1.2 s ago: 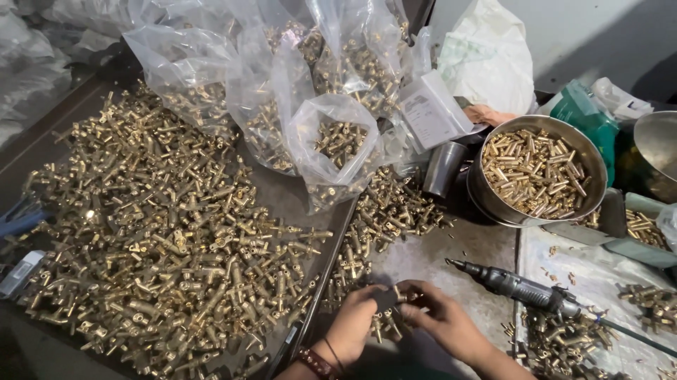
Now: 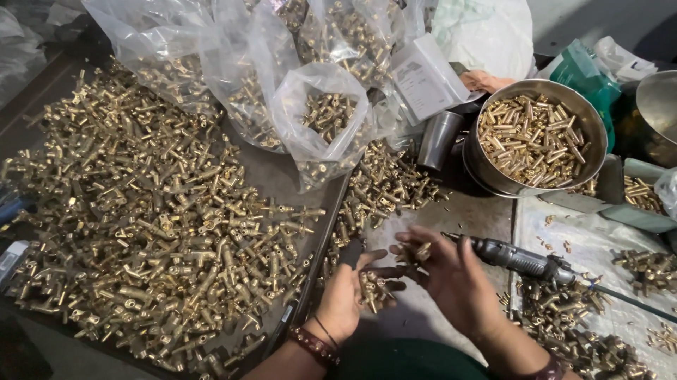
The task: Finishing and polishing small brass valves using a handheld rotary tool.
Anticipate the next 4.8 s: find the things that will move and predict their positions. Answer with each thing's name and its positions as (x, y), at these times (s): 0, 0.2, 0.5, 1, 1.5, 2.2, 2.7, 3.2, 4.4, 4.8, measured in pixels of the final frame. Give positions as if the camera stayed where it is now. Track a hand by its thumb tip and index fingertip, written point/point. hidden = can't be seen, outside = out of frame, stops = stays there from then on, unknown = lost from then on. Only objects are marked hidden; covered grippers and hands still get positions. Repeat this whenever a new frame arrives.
handful of brass valves: (374, 290) (374, 292) (405, 306) (396, 290) (383, 283) (392, 301) (390, 290) (384, 276) (391, 294) (382, 290)
left hand: (351, 249)/(388, 255) (362, 251)/(392, 258) (408, 300)/(422, 302) (409, 286)/(414, 283) (379, 251)/(394, 253) (394, 277)/(406, 285) (390, 269)/(398, 271) (391, 270)/(398, 263) (383, 256)/(411, 263) (368, 247)/(398, 246)
right hand: (471, 235)/(414, 229) (437, 239)/(393, 241) (386, 236)/(385, 219) (385, 216)/(380, 205) (404, 251)/(411, 235) (421, 276)/(409, 277) (415, 284)/(422, 273) (422, 265)/(419, 286) (417, 281)/(404, 262) (425, 273)/(425, 249)

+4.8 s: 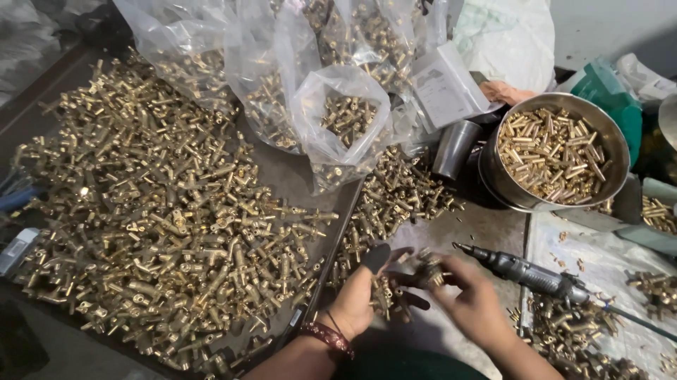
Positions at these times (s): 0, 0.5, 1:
handful of brass valves: (387, 296) (332, 122) hidden
left hand: (376, 251)/(406, 252) (301, 105)/(326, 91) (307, 125)/(298, 107)
right hand: (432, 280)/(433, 257) (430, 290)/(428, 274) (431, 300)/(427, 283)

